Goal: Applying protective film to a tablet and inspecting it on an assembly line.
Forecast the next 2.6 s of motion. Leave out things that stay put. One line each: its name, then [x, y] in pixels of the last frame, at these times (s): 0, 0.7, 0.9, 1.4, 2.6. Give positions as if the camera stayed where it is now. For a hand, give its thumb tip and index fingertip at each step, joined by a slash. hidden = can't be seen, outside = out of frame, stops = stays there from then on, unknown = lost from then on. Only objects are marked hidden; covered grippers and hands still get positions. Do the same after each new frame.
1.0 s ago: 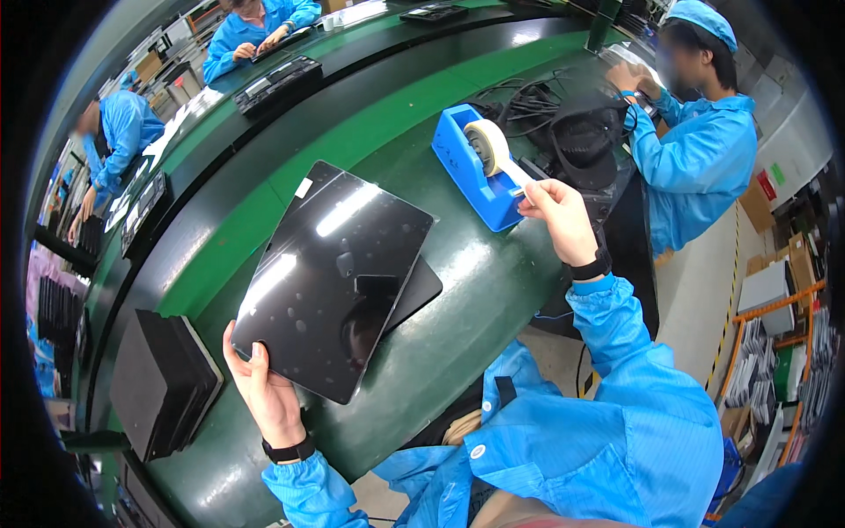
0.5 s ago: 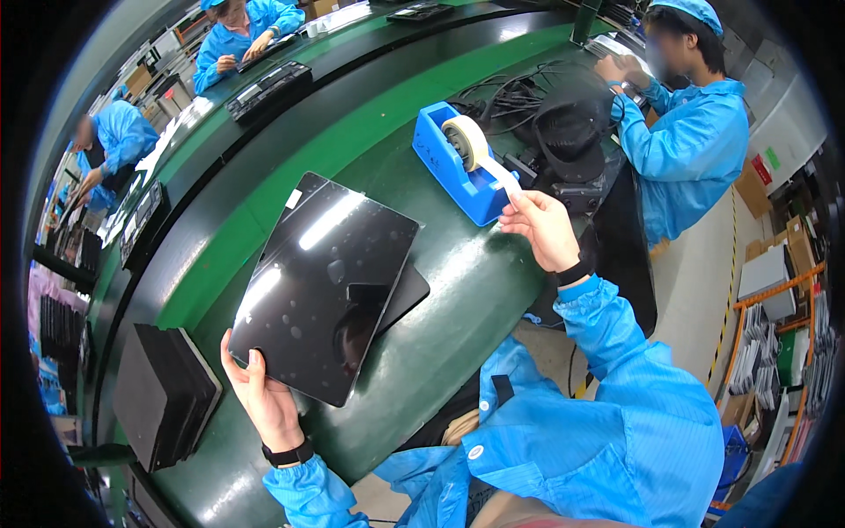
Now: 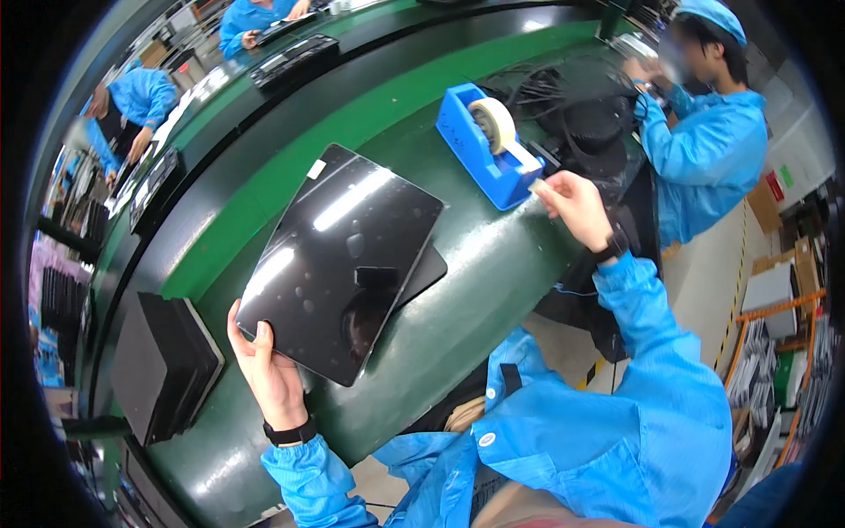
black Acer tablet with protective film: [339, 261] [312, 254] [318, 257] [324, 258] [320, 240]
small piece of cream masking tape: [537, 187] [363, 341] [358, 342] [360, 344] [353, 332]
left hand: [263, 323]/[239, 299] [252, 322]/[223, 304] [252, 323]/[227, 302] [259, 324]/[236, 299] [243, 311]/[252, 290]
right hand: [535, 191]/[539, 193] [370, 346]/[369, 299] [363, 344]/[360, 305] [355, 331]/[365, 326] [376, 244]/[353, 249]

